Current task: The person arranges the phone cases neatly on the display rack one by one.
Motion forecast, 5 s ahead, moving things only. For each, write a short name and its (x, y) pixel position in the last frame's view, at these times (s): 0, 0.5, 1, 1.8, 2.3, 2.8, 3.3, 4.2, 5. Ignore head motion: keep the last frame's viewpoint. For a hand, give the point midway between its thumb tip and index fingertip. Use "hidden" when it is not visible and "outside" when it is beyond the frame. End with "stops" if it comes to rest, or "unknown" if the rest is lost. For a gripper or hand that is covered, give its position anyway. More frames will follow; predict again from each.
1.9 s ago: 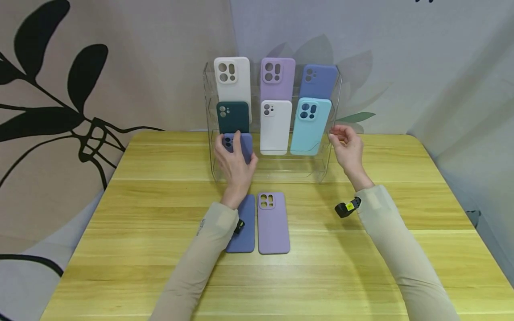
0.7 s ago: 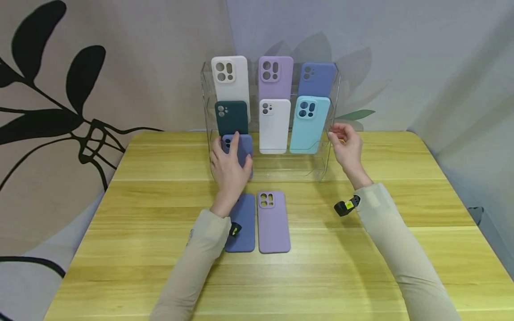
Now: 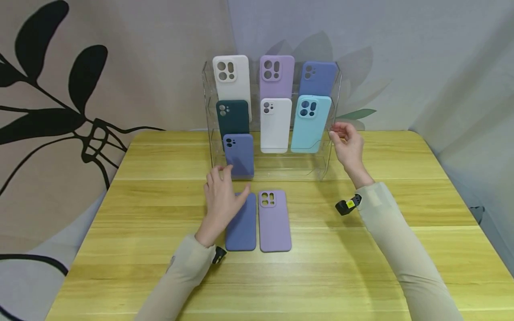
periwinkle blue phone case: (241, 221) (241, 221) (241, 221) (239, 222) (241, 216) (255, 196) (276, 163) (276, 149) (274, 154)
left hand: (235, 175) (242, 195) (243, 202) (246, 204) (247, 198) (261, 177) (280, 147) (279, 137) (276, 144)

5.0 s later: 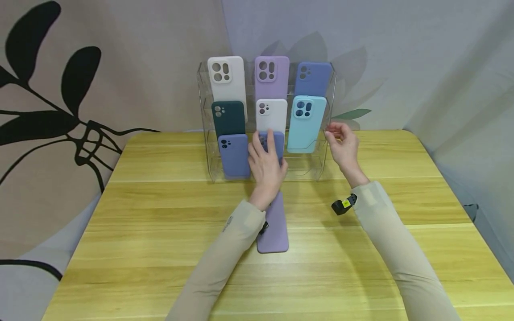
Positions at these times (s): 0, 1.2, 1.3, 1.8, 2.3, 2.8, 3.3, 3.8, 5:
lilac phone case: (271, 221) (271, 221) (271, 221) (270, 221) (268, 222) (273, 213) (287, 193) (306, 163) (310, 150)
left hand: (272, 144) (277, 201) (276, 202) (275, 203) (275, 204) (281, 192) (295, 174) (310, 146) (314, 136)

